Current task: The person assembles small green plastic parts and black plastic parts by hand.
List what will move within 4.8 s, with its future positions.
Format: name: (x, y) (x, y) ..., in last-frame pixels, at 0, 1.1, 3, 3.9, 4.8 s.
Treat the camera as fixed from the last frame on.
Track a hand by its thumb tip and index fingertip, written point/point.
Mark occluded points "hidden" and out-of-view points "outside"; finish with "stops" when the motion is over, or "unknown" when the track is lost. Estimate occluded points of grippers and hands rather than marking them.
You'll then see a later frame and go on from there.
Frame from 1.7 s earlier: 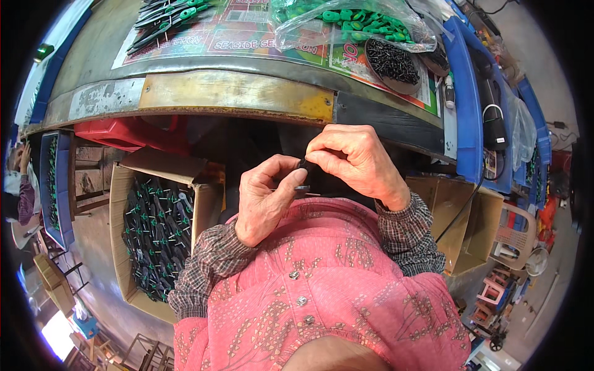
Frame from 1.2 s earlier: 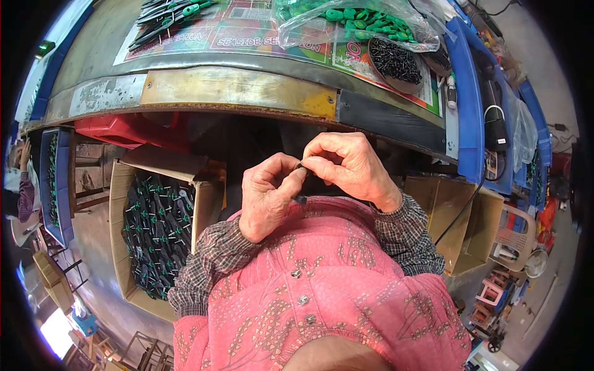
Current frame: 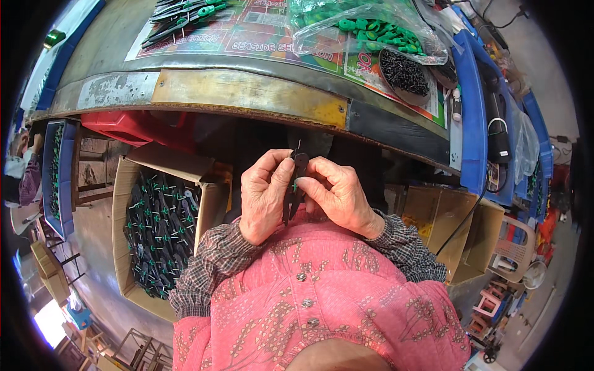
black plastic clip with metal pin: (295, 185) (296, 185) hidden (297, 193) (305, 197)
green plastic threaded cap: hidden hidden (347, 28) (337, 154) (331, 173)
small black wire spring: (299, 147) (303, 152) hidden (314, 161) hidden
right hand: (301, 183)/(300, 177) (309, 168)/(307, 161) (352, 32)/(358, 26) (337, 166)/(331, 142) (336, 181)/(324, 164)

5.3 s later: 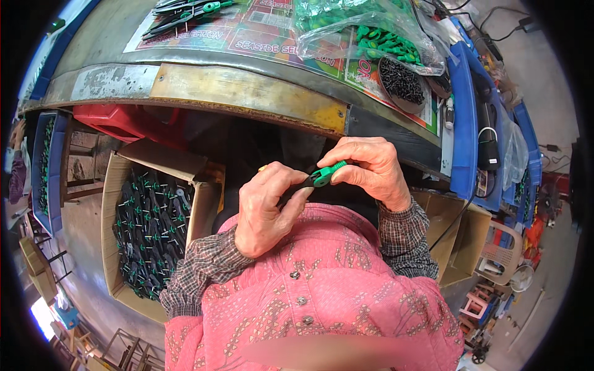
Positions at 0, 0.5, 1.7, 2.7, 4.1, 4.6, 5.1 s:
black plastic clip with metal pin: (295, 191) (296, 191) (299, 206) (287, 171) (290, 175) (299, 188) (298, 180)
green plastic threaded cap: (326, 174) (321, 177) (312, 174) (299, 133) (299, 132) (310, 145) (307, 146)
small black rivet pin: hidden hidden hidden hidden (389, 101) (311, 155) (307, 157)
left hand: (305, 193)/(304, 180) (306, 191)/(302, 182) (306, 186)/(305, 188) (294, 150)/(293, 147) (295, 151)/(296, 148) (304, 165)/(305, 160) (300, 168)/(297, 158)
right hand: (331, 177)/(324, 162) (321, 171)/(316, 167) (313, 159)/(308, 167) (387, 103)/(394, 92) (391, 104)/(396, 103) (316, 165)/(322, 156) (311, 164)/(317, 156)

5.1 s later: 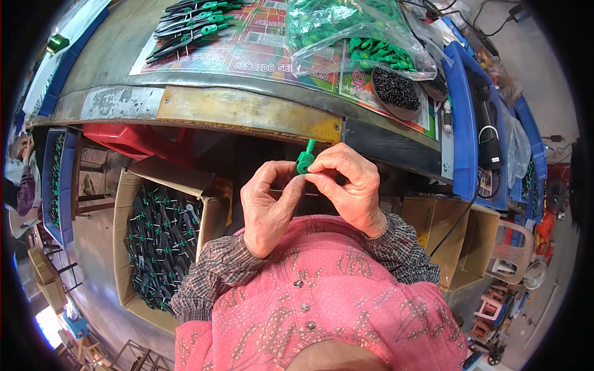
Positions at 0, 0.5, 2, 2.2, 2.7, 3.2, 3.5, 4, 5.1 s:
black plastic clip with metal pin: (299, 192) (289, 182) (293, 184) (293, 184) (296, 192) (294, 194) (293, 194) (299, 204) (295, 202)
left hand: (300, 181)/(298, 171) (296, 177)/(294, 167) (297, 177)/(296, 171) (297, 175)/(296, 169) (297, 172)/(296, 168) (296, 172)/(296, 168) (295, 172)/(294, 169) (301, 186)/(303, 184) (299, 186)/(298, 184)
right hand: (310, 176)/(315, 169) (302, 175)/(310, 168) (298, 171)/(299, 162) (297, 169)/(299, 160) (295, 166)/(296, 158) (295, 163)/(296, 156) (292, 165)/(294, 158) (310, 151)/(301, 165) (299, 178)/(300, 173)

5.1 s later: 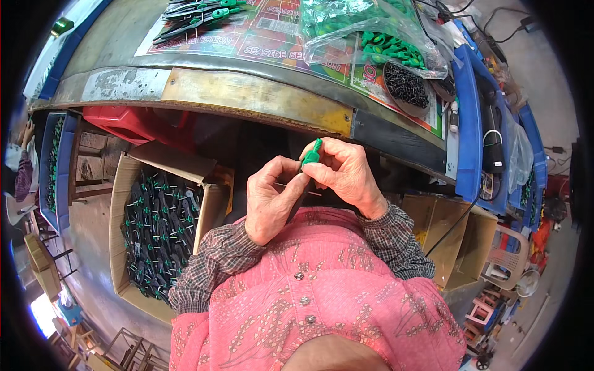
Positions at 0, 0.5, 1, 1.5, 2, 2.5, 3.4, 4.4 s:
black plastic clip with metal pin: (301, 193) (300, 192) (299, 175) (282, 142) (194, 9) (200, 1) hidden hidden
green plastic threaded cap: (312, 156) (310, 157) (314, 153) (308, 122) (218, 2) outside hidden hidden
left hand: (305, 176)/(304, 174) (306, 176)/(305, 173) (307, 175)/(302, 163) (285, 145)/(285, 118) (198, 21)/(199, 5) (200, 5)/outside (157, 102)/(156, 83) (145, 294)/(140, 291)
right hand: (306, 168)/(307, 163) (305, 169)/(306, 165) (308, 163)/(308, 159) (317, 132)/(316, 127) (332, 124)/(328, 125) (330, 128)/(328, 127) (346, 118)/(341, 114) (352, 105)/(346, 101)

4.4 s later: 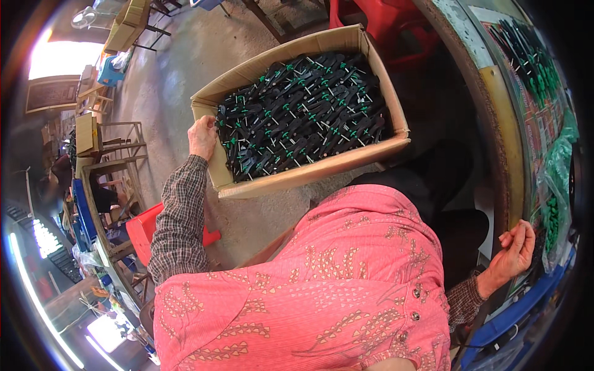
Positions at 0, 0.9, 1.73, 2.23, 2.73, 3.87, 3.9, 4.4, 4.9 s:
black plastic clip with metal pin: hidden (254, 85) (473, 219) (473, 222) (481, 234) (476, 234) (476, 235) (478, 242) (472, 249)
small black wire spring: hidden hidden hidden hidden hidden hidden hidden (542, 278) (495, 251)
left hand: (215, 127)/(213, 121) (260, 81)/(259, 85) (484, 210)/(485, 206) (484, 213)/(485, 212) (494, 227)/(490, 230) (487, 231)/(483, 230) (487, 232)/(483, 231) (489, 242)/(487, 237) (481, 251)/(482, 245)
right hand: (522, 227)/(522, 220) (518, 229)/(518, 222) (475, 222)/(472, 216) (468, 232)/(479, 226) (533, 275)/(533, 275) (540, 263)/(540, 262) (540, 264)/(540, 263) (539, 284)/(542, 280) (494, 257)/(499, 254)

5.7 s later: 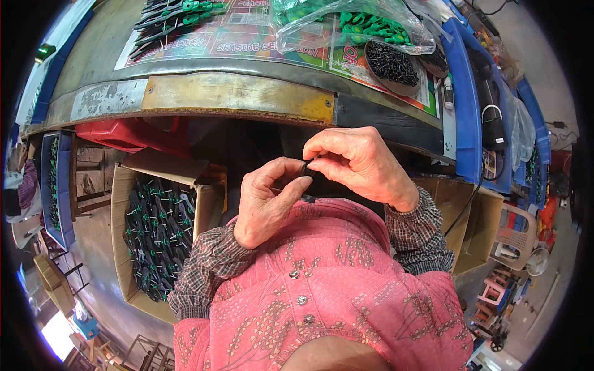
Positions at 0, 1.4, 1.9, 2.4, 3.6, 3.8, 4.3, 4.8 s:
black plastic clip with metal pin: (303, 188) (284, 183) (288, 182) (289, 182) (288, 179) (288, 179) (287, 182) (292, 188)
small black wire spring: (306, 163) (291, 145) (290, 143) (290, 143) (285, 140) (288, 140) (288, 144) hidden
left hand: (307, 180)/(306, 174) (286, 163)/(293, 161) (284, 164)/(291, 156) (284, 164)/(292, 157) (283, 161)/(290, 155) (282, 161)/(289, 155) (288, 163)/(292, 159) (295, 171)/(298, 166)
right hand: (314, 165)/(310, 153) (294, 190)/(293, 175) (295, 176)/(295, 171) (296, 175)/(295, 173) (295, 172)/(296, 171) (294, 173)/(297, 172) (299, 164)/(300, 160) (298, 148)/(293, 152)

